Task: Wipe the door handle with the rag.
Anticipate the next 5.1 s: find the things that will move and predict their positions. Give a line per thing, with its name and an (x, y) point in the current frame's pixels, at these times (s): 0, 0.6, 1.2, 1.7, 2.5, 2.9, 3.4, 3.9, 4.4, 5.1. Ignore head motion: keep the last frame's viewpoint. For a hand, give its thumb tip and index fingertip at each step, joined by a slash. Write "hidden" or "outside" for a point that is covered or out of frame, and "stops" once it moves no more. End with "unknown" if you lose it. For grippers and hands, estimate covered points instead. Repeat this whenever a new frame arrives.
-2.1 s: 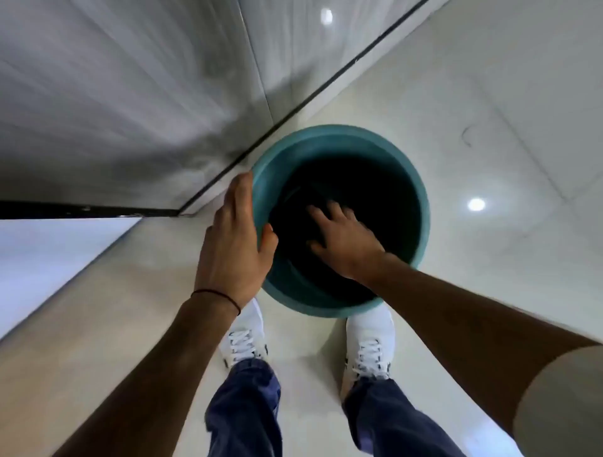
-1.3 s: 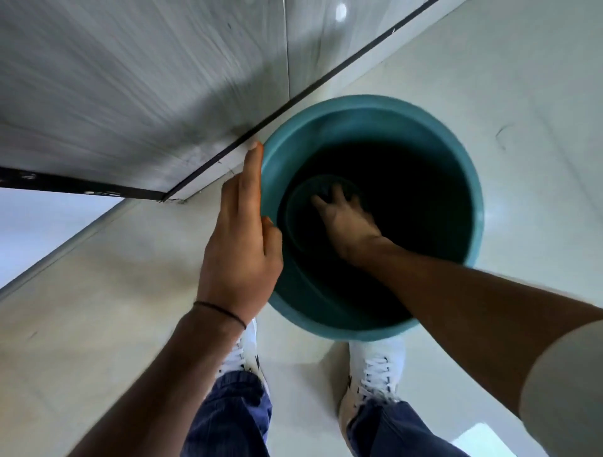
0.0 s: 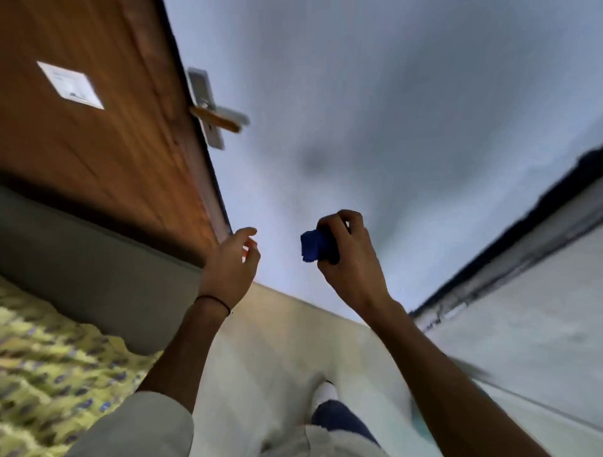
dark blue rag: (318, 245) (240, 119) (222, 130) (200, 127) (186, 120) (188, 118) (187, 121) (198, 121) (234, 136) (195, 118)
left hand: (252, 247)/(256, 233) (189, 139)/(178, 122) (169, 94)/(135, 74) (167, 98)/(138, 80) stops
right hand: (330, 258)/(321, 234) (243, 134)/(238, 99) (227, 143)/(227, 114) (206, 134)/(209, 110) (199, 128)/(190, 100) (201, 122)/(193, 100) (197, 123)/(188, 100) (209, 131)/(199, 102) (226, 147)/(231, 132) (191, 133)/(187, 108)

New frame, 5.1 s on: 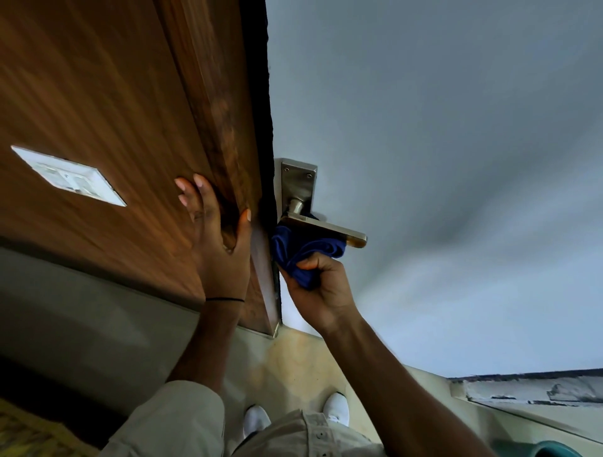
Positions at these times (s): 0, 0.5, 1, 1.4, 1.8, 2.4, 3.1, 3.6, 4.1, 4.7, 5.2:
dark blue rag: (304, 248) (295, 252) (355, 257) (308, 241) (330, 246) (290, 244) (288, 237) (372, 262) (316, 290) (281, 298) (308, 240)
left hand: (248, 209)/(197, 180) (246, 211)/(196, 181) (248, 208)/(197, 181) (247, 208)/(196, 181) (248, 209)/(198, 184) (247, 209)/(199, 185) (248, 210)/(204, 188) (247, 212)/(202, 185) (273, 268)/(275, 277) (260, 296)/(262, 282) (308, 242)/(321, 248)
right hand: (297, 270)/(294, 237) (292, 268)/(287, 232) (350, 283)/(341, 242) (322, 258)/(310, 225) (343, 259)/(334, 249) (309, 260)/(292, 209) (303, 245)/(281, 205) (365, 272)/(356, 234) (329, 296)/(312, 287) (353, 280)/(357, 265) (367, 223)/(343, 231)

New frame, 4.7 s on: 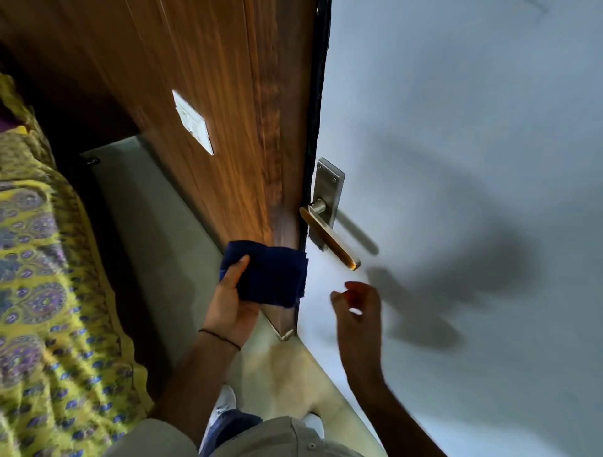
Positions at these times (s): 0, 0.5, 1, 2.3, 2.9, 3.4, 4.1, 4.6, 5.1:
dark blue rag: (267, 273) (308, 233) (302, 215) (321, 262) (283, 263) (290, 263) (346, 266) (331, 254) (304, 234)
left hand: (251, 261)/(260, 251) (308, 237)/(313, 245) (312, 218)/(312, 214) (306, 247)/(311, 253) (284, 261)/(277, 253) (296, 271)/(288, 255) (344, 285)/(352, 284) (332, 258)/(333, 287) (299, 220)/(307, 219)
right hand: (332, 293)/(344, 284) (365, 244)/(342, 242) (368, 247)/(342, 239) (372, 244)/(345, 241) (376, 244)/(347, 244) (374, 243)/(351, 252) (376, 245)/(342, 244) (374, 245)/(345, 241) (372, 247)/(344, 246)

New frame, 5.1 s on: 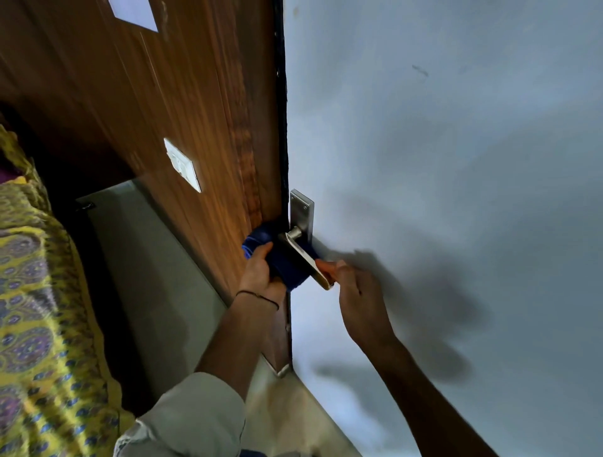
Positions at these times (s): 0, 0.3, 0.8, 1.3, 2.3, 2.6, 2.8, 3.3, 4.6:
dark blue rag: (282, 257) (299, 278) (292, 246) (291, 252) (289, 280) (268, 273) (292, 256) (310, 252) (290, 253)
left hand: (277, 245)/(284, 243) (290, 266)/(293, 260) (292, 267)/(305, 241) (297, 272)/(307, 250) (275, 281)/(281, 273) (257, 263)/(259, 259) (263, 232)/(298, 231) (277, 234)/(283, 234) (282, 230)/(285, 233)
right hand: (342, 265)/(317, 265) (342, 266)/(318, 265) (343, 265)/(319, 270) (344, 266)/(323, 280) (347, 258)/(321, 273) (337, 261)/(326, 249) (285, 285)/(298, 240) (327, 266)/(324, 233) (302, 274)/(289, 260)

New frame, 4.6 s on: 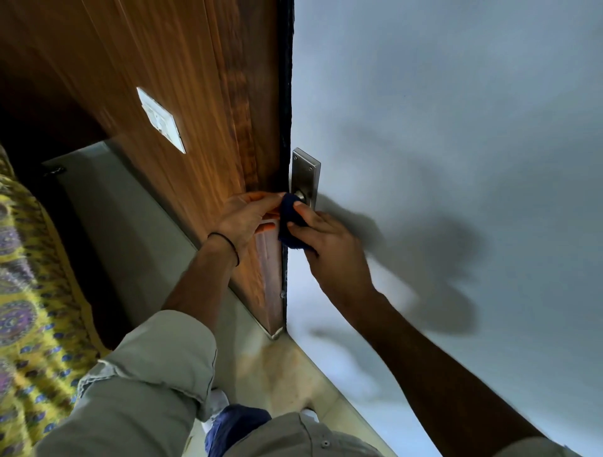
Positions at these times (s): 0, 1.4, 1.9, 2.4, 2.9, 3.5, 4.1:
dark blue rag: (293, 221) (293, 224) (303, 272) (329, 272) (307, 226) stops
right hand: (307, 244)/(292, 230) (304, 236)/(294, 225) (309, 269)/(329, 264) (331, 270)/(348, 262) (291, 221)/(298, 193) (299, 227)/(302, 199) (297, 223)/(299, 198)

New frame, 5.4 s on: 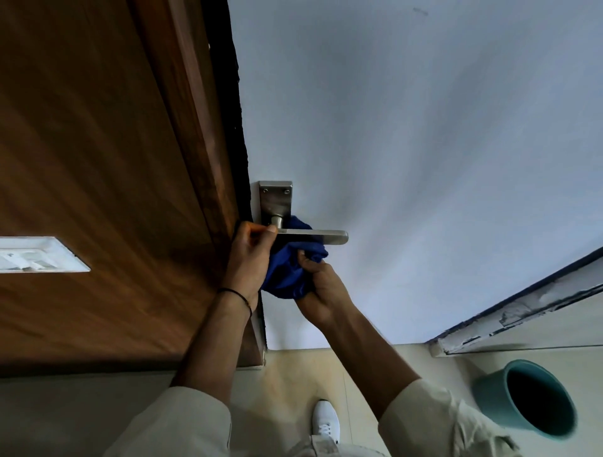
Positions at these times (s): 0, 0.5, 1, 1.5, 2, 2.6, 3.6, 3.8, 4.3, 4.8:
dark blue rag: (292, 261) (321, 299) (286, 313) (273, 265) (293, 225) (296, 252) (279, 227) (286, 233) (318, 261) (297, 240)
left hand: (273, 223)/(273, 228) (275, 229)/(280, 237) (285, 302)/(288, 286) (266, 257)/(250, 247) (296, 256)/(293, 230) (286, 255)/(288, 241) (299, 246)/(258, 230) (307, 249)/(271, 236) (313, 270)/(320, 266) (317, 257)/(280, 236)
right hand: (295, 256)/(287, 244) (333, 291)/(319, 283) (290, 284)/(286, 275) (338, 238)/(328, 226) (334, 236)/(325, 236) (337, 235)/(326, 237) stops

